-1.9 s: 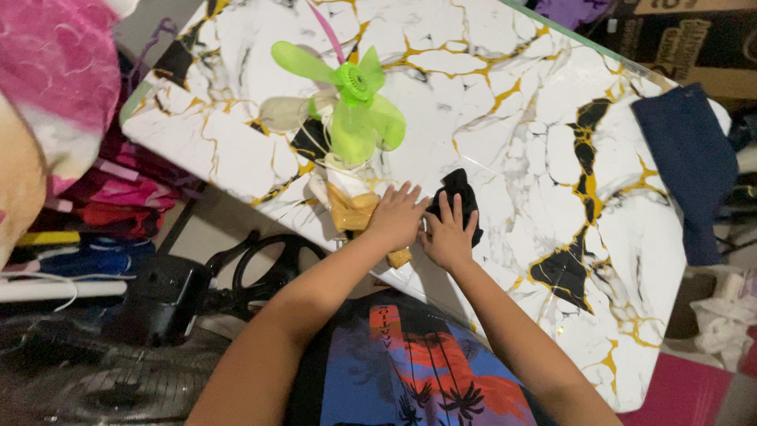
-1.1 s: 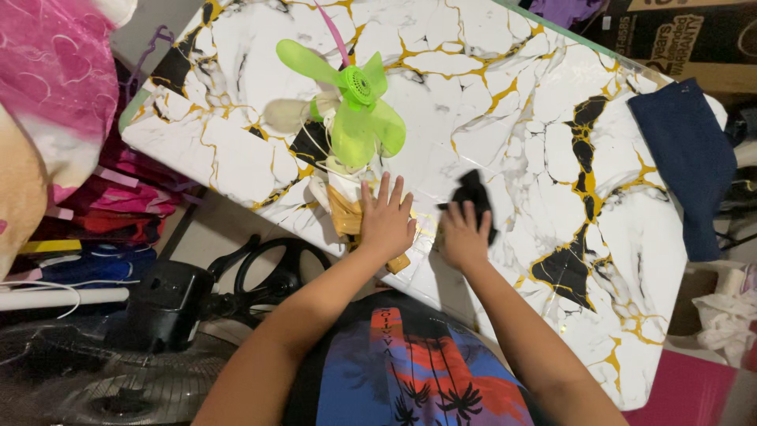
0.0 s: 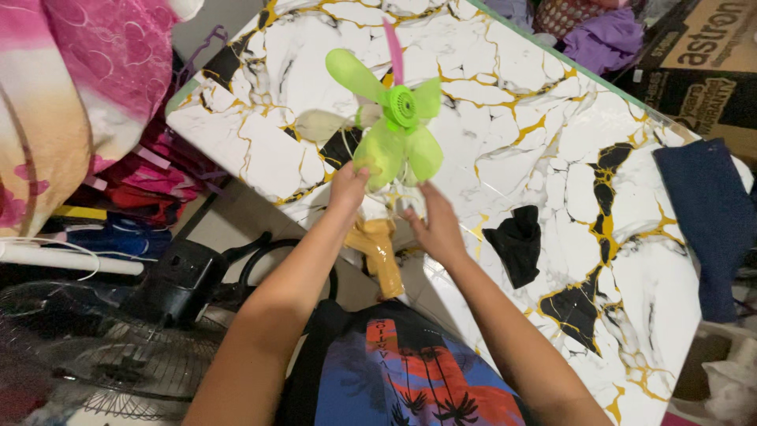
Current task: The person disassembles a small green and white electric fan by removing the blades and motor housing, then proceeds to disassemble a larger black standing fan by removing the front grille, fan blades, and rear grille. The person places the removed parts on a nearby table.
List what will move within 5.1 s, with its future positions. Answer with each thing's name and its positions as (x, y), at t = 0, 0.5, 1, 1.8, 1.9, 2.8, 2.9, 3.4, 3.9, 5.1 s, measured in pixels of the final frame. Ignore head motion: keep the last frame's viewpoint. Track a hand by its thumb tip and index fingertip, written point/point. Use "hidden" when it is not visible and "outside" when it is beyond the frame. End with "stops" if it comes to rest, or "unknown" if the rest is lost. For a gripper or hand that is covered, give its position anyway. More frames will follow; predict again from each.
small green and white fan body: (378, 195) (386, 219) (377, 231) (375, 223) (374, 224) (373, 226) (371, 225) (364, 229) stops
pink fan blade: (394, 52) (403, 78) (388, 78) (358, 87) (361, 87) (357, 87) (366, 84) (394, 94) (422, 126) (414, 125)
green fan blade: (425, 154) (440, 183) (417, 199) (400, 199) (400, 200) (420, 224) (421, 222) (407, 237) stops
green fan blade: (428, 98) (476, 116) (458, 125) (434, 123) (436, 125) (431, 122) (432, 133) (408, 174) (395, 215) (392, 225)
green fan blade: (355, 75) (348, 141) (323, 138) (306, 149) (306, 147) (308, 151) (306, 139) (316, 107) (352, 84) (345, 92)
green fan blade: (378, 156) (386, 208) (366, 227) (357, 223) (357, 223) (362, 225) (353, 226) (303, 192) (296, 150) (296, 159)
left hand: (368, 169)/(372, 163) (368, 228)/(374, 213) (391, 195)/(418, 147) (381, 191)/(385, 134) (380, 190)/(384, 134) (385, 192)/(384, 135) (378, 192)/(388, 138) (367, 191)/(387, 156) (363, 191)/(383, 150) (365, 197)/(381, 152)
right hand: (407, 211)/(421, 182) (429, 177)/(443, 163) (411, 188)/(422, 187) (400, 184)/(411, 186) (400, 185)/(409, 187) (422, 209)/(426, 205) (428, 210)/(429, 202) (411, 179)/(414, 160) (392, 184)/(399, 189) (390, 185)/(400, 188)

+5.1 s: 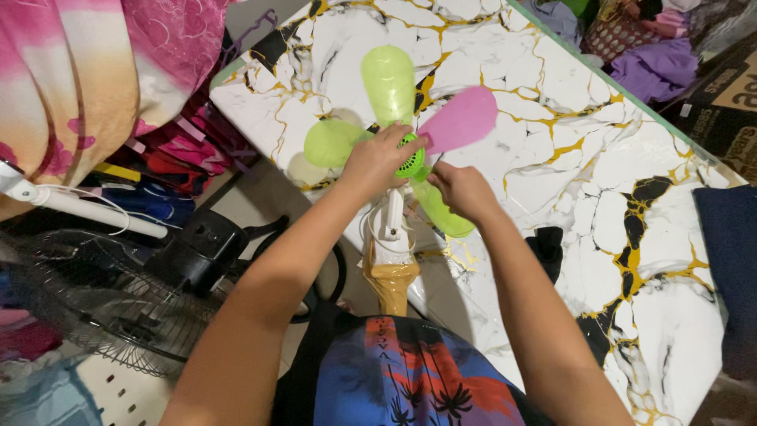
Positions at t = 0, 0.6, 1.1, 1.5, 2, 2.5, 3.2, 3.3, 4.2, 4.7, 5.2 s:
pink fan blade: (460, 120) (444, 115) (440, 140) (417, 203) (430, 207) (443, 219) (442, 248) stops
green fan blade: (436, 205) (453, 212) (446, 241) (446, 241) (446, 241) (446, 241) (446, 241) (446, 241) hidden hidden hidden
green fan blade: (389, 84) (386, 80) (407, 79) (450, 115) (454, 120) (456, 126) (441, 147) (433, 161) (435, 203) (433, 201) (425, 185)
green fan blade: (335, 142) (331, 139) (338, 119) (377, 78) (383, 85) (389, 81) (422, 81) (432, 88) (454, 116) (451, 118) (444, 110)
left hand: (403, 182)/(427, 140) (402, 178)/(424, 137) (393, 174)/(423, 148) (399, 179)/(418, 138) (395, 181)/(420, 146) (391, 181)/(420, 145) (387, 167)/(426, 132) (395, 179)/(419, 139) (396, 180)/(419, 153) (391, 183)/(419, 160) (396, 179)/(419, 153)
right hand: (428, 174)/(438, 178) (458, 195)/(463, 195) (469, 150)/(468, 139) (418, 171)/(425, 165) (424, 178)/(434, 184) (440, 197)/(446, 198) (439, 153)/(446, 126) (427, 157)/(437, 132) (423, 176)/(429, 179) (409, 201)/(437, 175) (435, 198)/(430, 157)

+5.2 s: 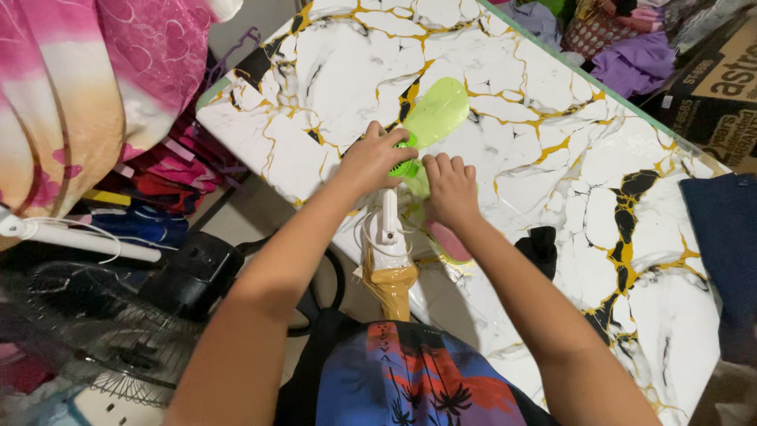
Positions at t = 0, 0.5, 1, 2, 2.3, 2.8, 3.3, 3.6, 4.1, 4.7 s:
green fan blade: (423, 186) (423, 185) (416, 185) (424, 184) (455, 192) (450, 236) stops
green fan blade: (438, 111) (439, 111) (441, 116) (438, 111) (435, 111) (437, 156) (420, 173) (424, 178) (423, 179) (418, 184)
right hand: (433, 198)/(427, 158) (421, 203)/(427, 163) (405, 199)/(426, 171) (417, 203)/(431, 168) (448, 212)/(469, 174) (433, 178)/(445, 133) (417, 194)/(426, 154) (429, 200)/(421, 156) (427, 200)/(423, 156) (413, 200)/(425, 162)

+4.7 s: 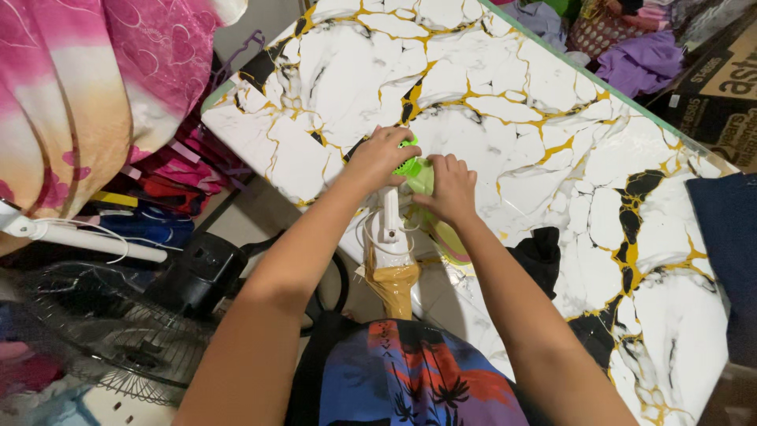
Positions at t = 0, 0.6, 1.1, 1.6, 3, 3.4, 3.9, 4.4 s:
green fan blade: (421, 182) (416, 209) (414, 206) (422, 213) (427, 181) (429, 177) (433, 179) (465, 198)
left hand: (401, 180)/(417, 152) (404, 176)/(416, 161) (429, 158)/(416, 133) (429, 149)/(409, 149) (425, 167)/(432, 136) (404, 182)/(422, 159) (407, 182)/(425, 161) (395, 180)/(419, 153)
right hand: (417, 198)/(428, 160) (412, 185)/(425, 183) (415, 179)/(419, 192) (417, 190)/(428, 195) (418, 204)/(433, 168) (425, 197)/(434, 166) (424, 201)/(436, 169) (452, 218)/(472, 187)

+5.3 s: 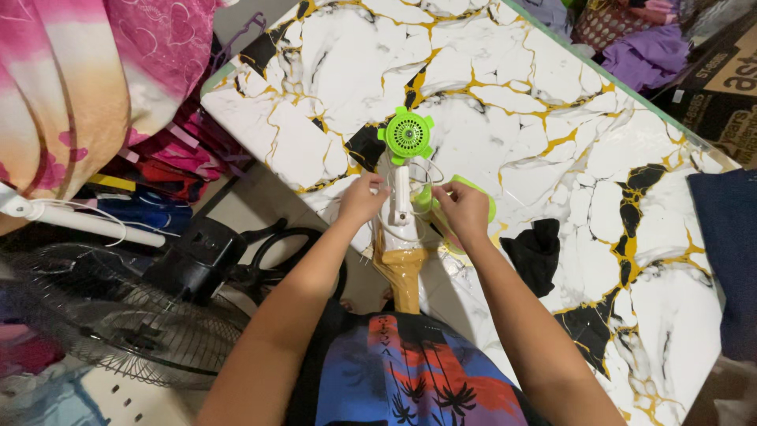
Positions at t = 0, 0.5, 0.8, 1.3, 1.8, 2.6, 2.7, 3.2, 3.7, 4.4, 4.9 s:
small green and white fan body: (401, 199) (404, 194) (414, 183) (413, 178) (429, 179) (427, 188) (426, 189) (444, 179) (440, 166) (423, 157) (418, 158)
left hand: (387, 189)/(379, 182) (390, 183)/(391, 182) (369, 164)/(369, 161) (401, 137)/(384, 134) (438, 156)/(414, 123) (428, 165)/(414, 126) (427, 169)/(416, 127) (462, 134)/(452, 98) (434, 115)/(436, 75) (443, 170)/(458, 135) (445, 182)/(453, 171)
right hand: (438, 193)/(443, 194) (407, 209)/(417, 211) (430, 204)/(424, 204) (437, 223)/(421, 206) (542, 117)/(493, 104) (549, 160)/(531, 116) (500, 189)/(503, 128) (455, 195)/(502, 186) (487, 165)/(548, 103) (499, 185)/(540, 109) (483, 204)/(498, 166)

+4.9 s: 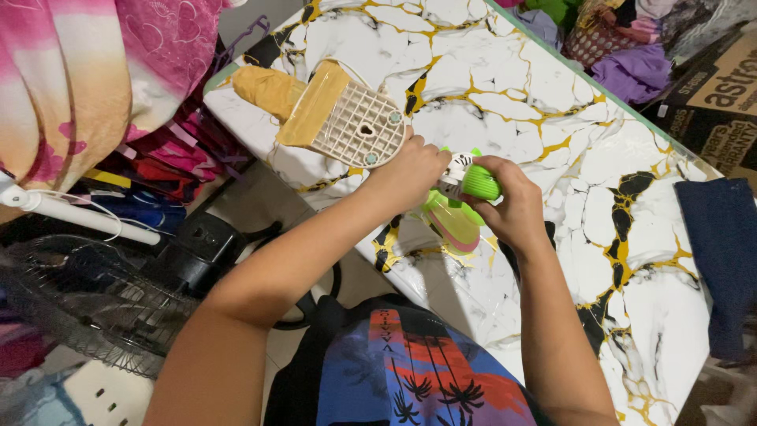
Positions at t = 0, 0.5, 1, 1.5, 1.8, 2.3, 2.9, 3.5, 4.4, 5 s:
small green and white fan body: (402, 154) (427, 170) (443, 184) (448, 180) (450, 178) (458, 188) (454, 174) (459, 170) (406, 154) (382, 159)
left hand: (428, 178)/(436, 168) (398, 161)/(405, 122) (382, 152)/(385, 142) (383, 161)/(377, 161) (389, 163)/(383, 159) (400, 180)/(396, 166) (472, 138)/(471, 101) (475, 143)/(468, 109) (398, 140)/(400, 106) (379, 131)/(384, 121)
right hand: (464, 199)/(477, 161) (466, 192)/(489, 156) (479, 184)/(503, 149) (475, 175)/(497, 134) (479, 168)/(497, 124) (485, 170)/(490, 118) (500, 138)/(538, 71) (503, 213)/(561, 141) (457, 198)/(474, 157) (415, 214)/(441, 180)

